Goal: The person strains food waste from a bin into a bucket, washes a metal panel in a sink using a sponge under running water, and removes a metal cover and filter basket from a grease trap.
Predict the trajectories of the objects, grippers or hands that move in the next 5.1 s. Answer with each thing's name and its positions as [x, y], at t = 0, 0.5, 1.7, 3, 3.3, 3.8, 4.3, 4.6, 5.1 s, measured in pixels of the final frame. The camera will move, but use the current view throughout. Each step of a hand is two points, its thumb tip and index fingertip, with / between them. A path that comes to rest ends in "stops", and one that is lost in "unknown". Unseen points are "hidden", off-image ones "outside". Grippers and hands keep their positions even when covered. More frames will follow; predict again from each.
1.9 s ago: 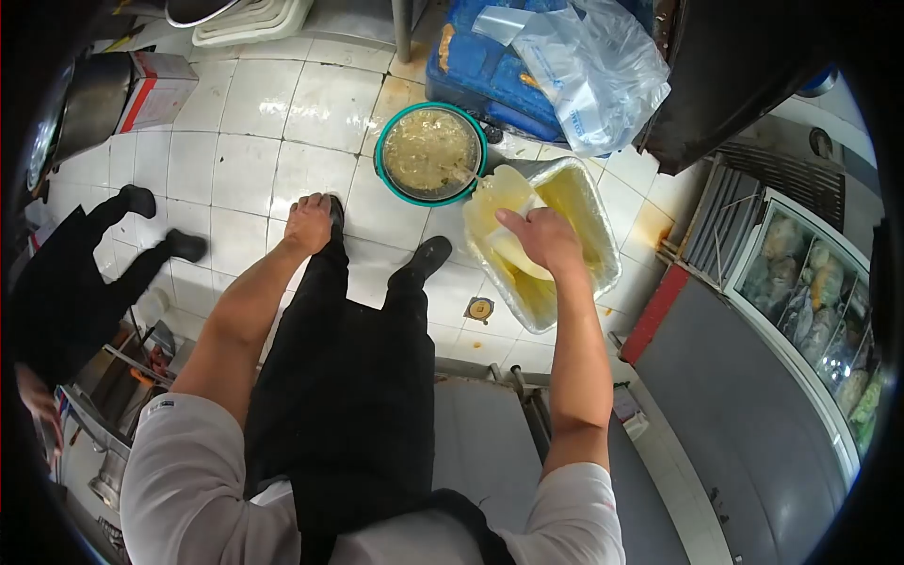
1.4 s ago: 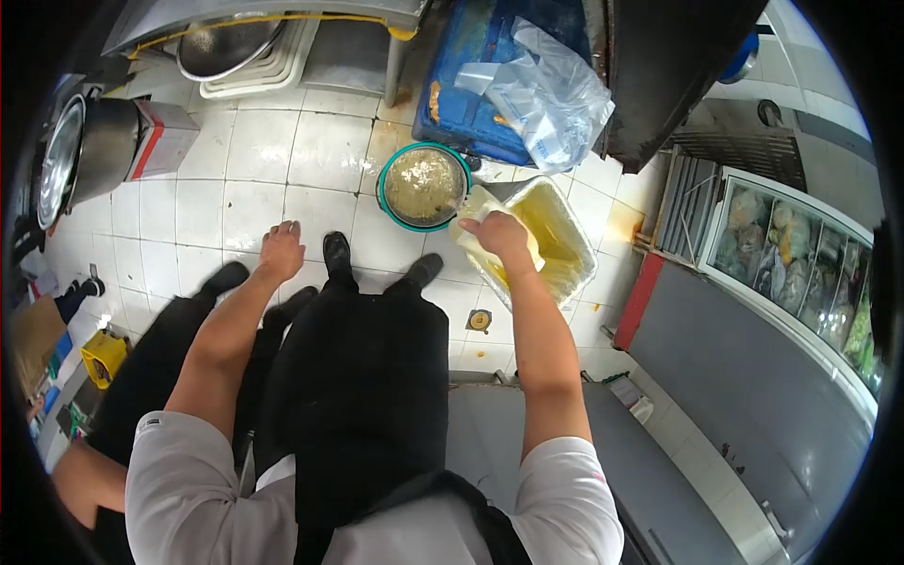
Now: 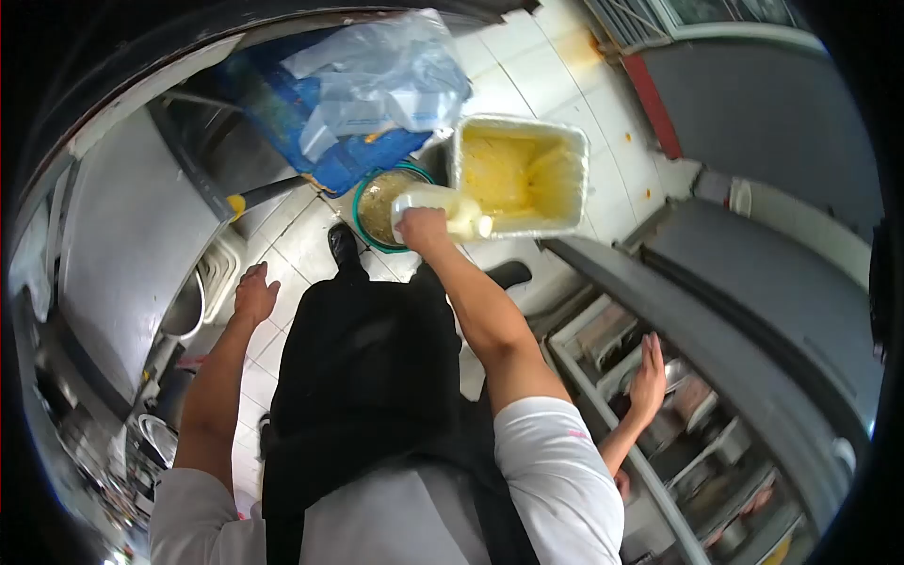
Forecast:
translucent cut plastic jug scoop: [442, 213] [446, 231] [432, 214] [440, 232] [430, 245] [425, 246] [428, 253] [433, 256] [498, 238]
left hand: [275, 285]/[262, 263] [316, 248]/[309, 232] [398, 168]/[393, 169] [477, 130]/[469, 129] [488, 117]/[487, 116] [464, 116]/[460, 117] [452, 134]/[451, 132] [452, 140]/[449, 135] [448, 163]/[454, 152]
right hand: [398, 226]/[409, 225] [403, 234]/[417, 236] [457, 245]/[450, 242] [453, 272]/[448, 267] [443, 283]/[436, 281] [438, 282]/[431, 280] [435, 291]/[430, 287] [439, 294]/[433, 288] [501, 280]/[497, 267]

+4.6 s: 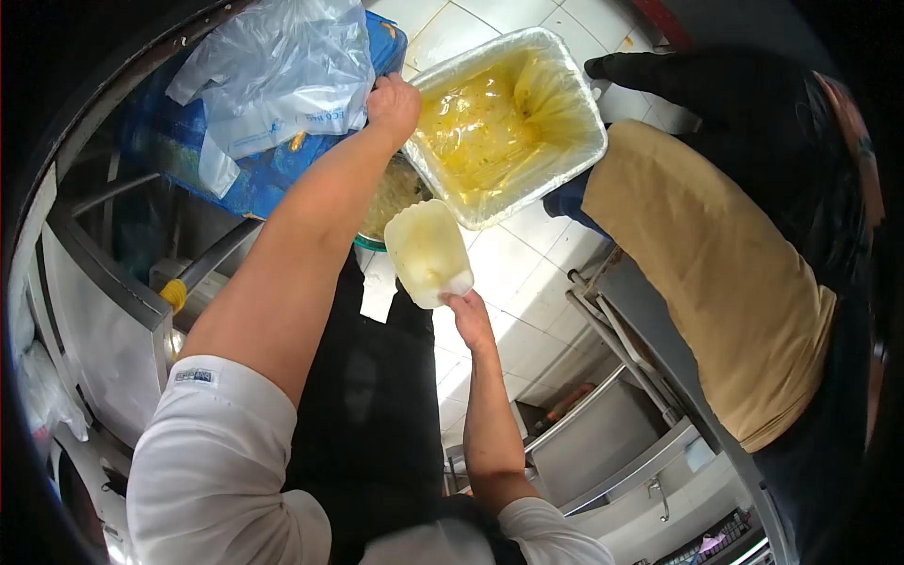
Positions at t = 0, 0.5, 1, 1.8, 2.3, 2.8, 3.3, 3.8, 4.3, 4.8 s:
translucent cut plastic jug scoop: [428, 251] [497, 209] [487, 134] [469, 136] [464, 134] stops
rectangular waste bin with plastic liner: [499, 127] [503, 121] [479, 146] stops
left hand: [402, 102]/[396, 98] [398, 133]/[403, 116] [359, 266]/[359, 256] [342, 276]/[335, 270] [343, 267]/[336, 260] [346, 256]/[340, 250] [345, 218]/[337, 209] [348, 213]/[342, 201] [341, 214]/[337, 200] [338, 234]/[332, 219]
right hand: [447, 297]/[441, 290] [515, 267]/[507, 249] [500, 156]/[494, 157] [476, 135]/[474, 147] [471, 133]/[477, 147] [449, 196]/[448, 196] [435, 197]/[438, 208] [431, 200]/[441, 204] [434, 208]/[438, 210] [437, 206]/[438, 208]

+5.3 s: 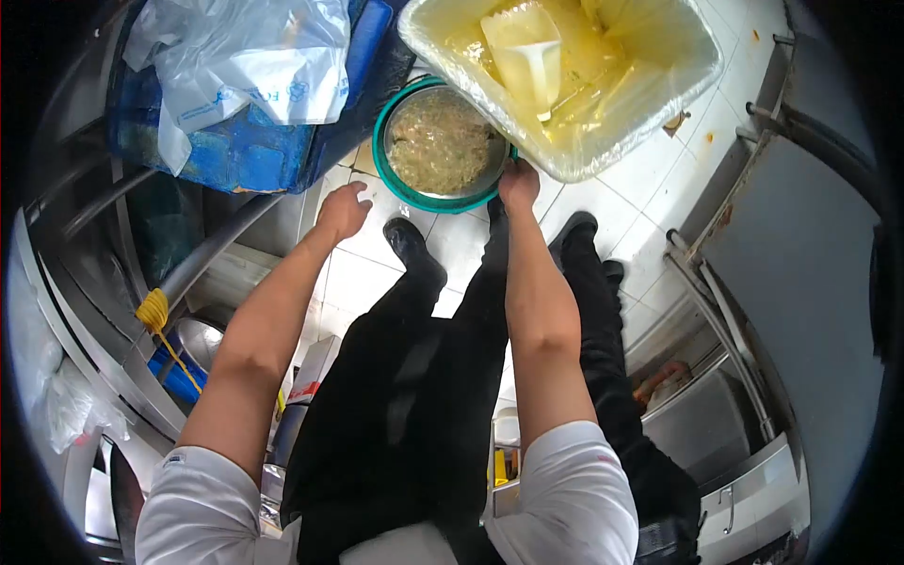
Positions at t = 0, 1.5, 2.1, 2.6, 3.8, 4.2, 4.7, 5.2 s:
left hand: [368, 207]/[362, 191] [384, 147]/[376, 131] [388, 153]/[381, 140] [387, 170]/[377, 154] [381, 171]/[371, 163] [382, 172]/[373, 163] [359, 283]/[345, 272] [457, 479]/[453, 475]
right hand: [509, 162]/[511, 165] [492, 152]/[506, 125] [484, 147]/[501, 122] [483, 138]/[492, 119] [484, 137]/[493, 134] [475, 138]/[479, 142] [468, 174]/[477, 174] [468, 216]/[474, 212]

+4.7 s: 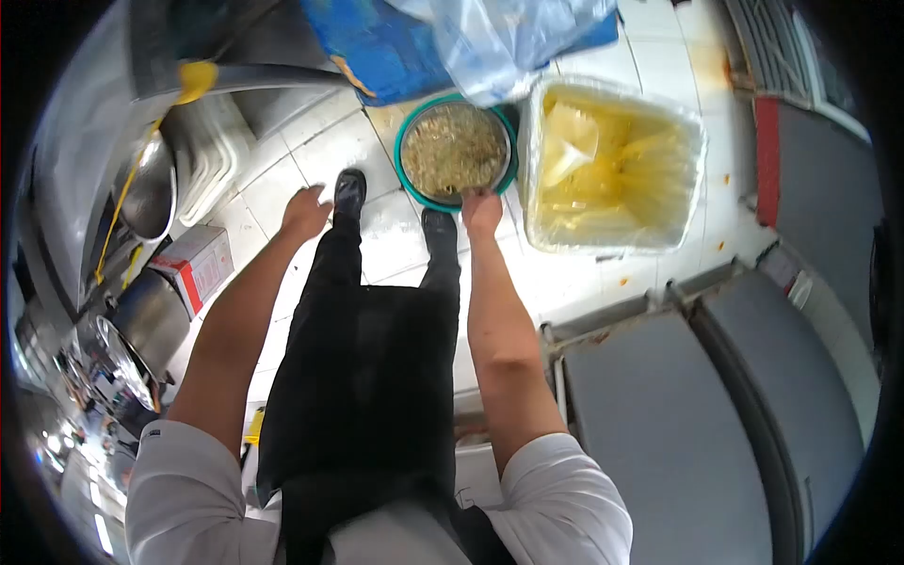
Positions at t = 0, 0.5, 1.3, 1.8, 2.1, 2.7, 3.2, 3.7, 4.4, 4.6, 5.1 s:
round metal mesh strainer: [455, 153] [459, 146] [437, 168] [455, 153] [455, 153] [455, 153] [460, 152] [457, 151] [459, 151] [458, 152] [452, 156]
left hand: [330, 203]/[321, 186] [295, 423]/[290, 419] [340, 462]/[340, 458] [291, 402]/[293, 397] [286, 339]/[284, 328] [387, 216]/[379, 202] [414, 144]/[406, 137] [418, 135]/[412, 128] [418, 134]/[412, 122] [413, 134]/[411, 128] [404, 148]/[409, 139]
right hand: [469, 190]/[472, 195] [457, 219]/[462, 220] [353, 275]/[363, 278] [444, 283]/[447, 279] [452, 281]/[453, 283] [474, 237]/[471, 238] [471, 179]/[469, 179] [479, 175]/[488, 171] [485, 172]/[485, 172] [484, 187]/[485, 180] [474, 220]/[481, 209]

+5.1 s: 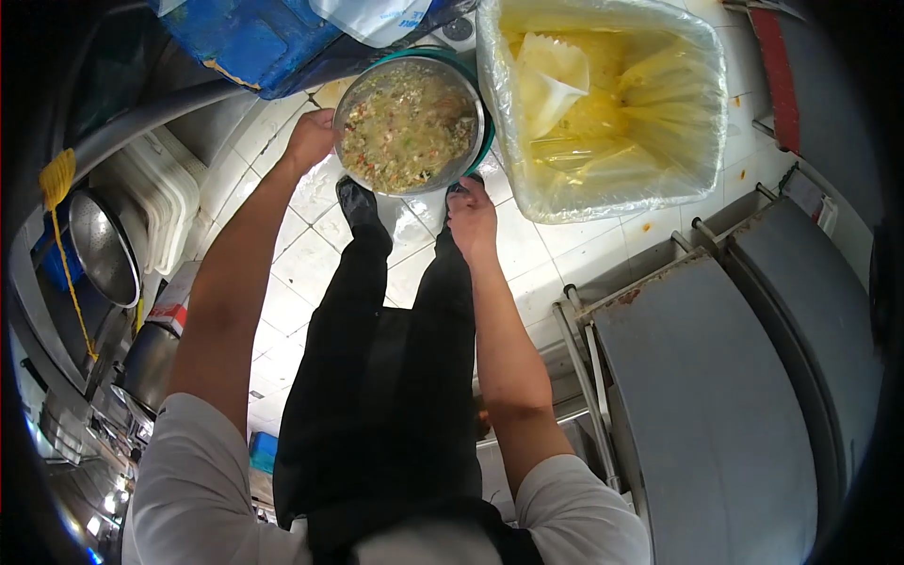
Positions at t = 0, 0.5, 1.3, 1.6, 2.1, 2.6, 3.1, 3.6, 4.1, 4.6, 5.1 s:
round metal mesh strainer: [408, 124] [372, 170] [643, 113] [632, 117] [602, 133] [598, 118] [616, 136] [608, 133] [614, 140] [624, 136] [656, 127]
left hand: [345, 132]/[351, 119] [284, 204]/[292, 190] [532, 180]/[509, 147] [294, 256]/[287, 228] [274, 302]/[260, 276] [264, 301]/[243, 275] [285, 283]/[265, 254] [280, 270]/[260, 240] [269, 263]/[250, 233] [267, 267]/[250, 240] [263, 260]/[248, 231]
right hand: [453, 195]/[461, 180] [449, 227]/[438, 213] [709, 171]/[699, 154] [701, 122]/[691, 108] [653, 139]/[649, 122] [651, 126]/[644, 113] [663, 149]/[656, 137] [658, 143]/[653, 130] [665, 149]/[659, 139] [677, 133]/[668, 120] [727, 159]/[720, 125]

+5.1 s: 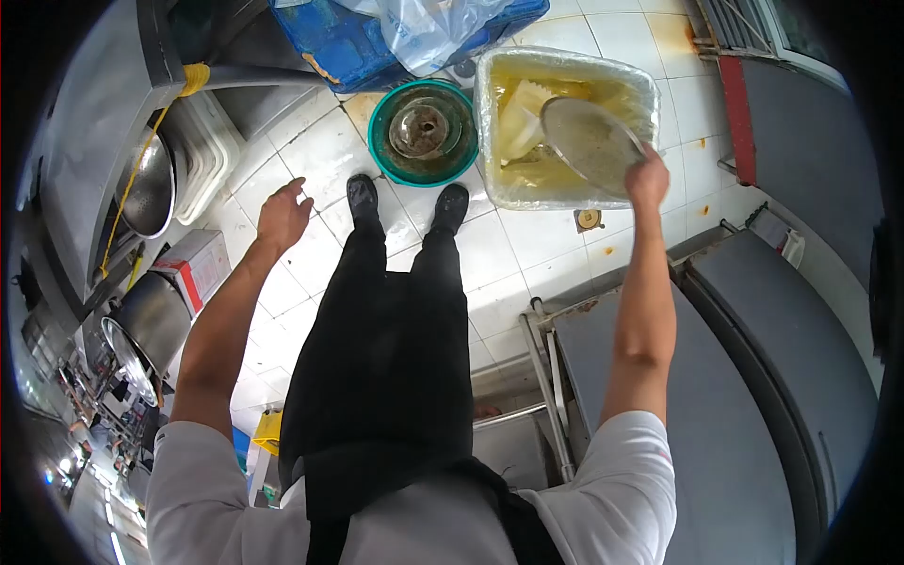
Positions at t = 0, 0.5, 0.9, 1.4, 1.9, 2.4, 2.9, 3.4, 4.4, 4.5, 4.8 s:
round metal mesh strainer: [593, 145] [552, 175] [400, 171] [426, 134] stops
left hand: [307, 198]/[300, 177] [302, 197]/[298, 177] [277, 208]/[271, 191] [283, 204]/[276, 188] [270, 208]/[265, 187] [274, 182]/[271, 175] [525, 404]/[538, 392] [534, 535]/[544, 529] [518, 524]/[511, 523] [515, 526]/[507, 524] [509, 520]/[503, 518]
right hand: [643, 163]/[639, 140] [560, 248]/[572, 216] [414, 221]/[420, 202] [428, 173]/[435, 173] [495, 284]/[500, 276] [505, 474]/[510, 463] [475, 536]/[478, 530] [505, 535]/[511, 538] [519, 515]/[520, 511] [517, 513]/[518, 508] [509, 518]/[511, 514]

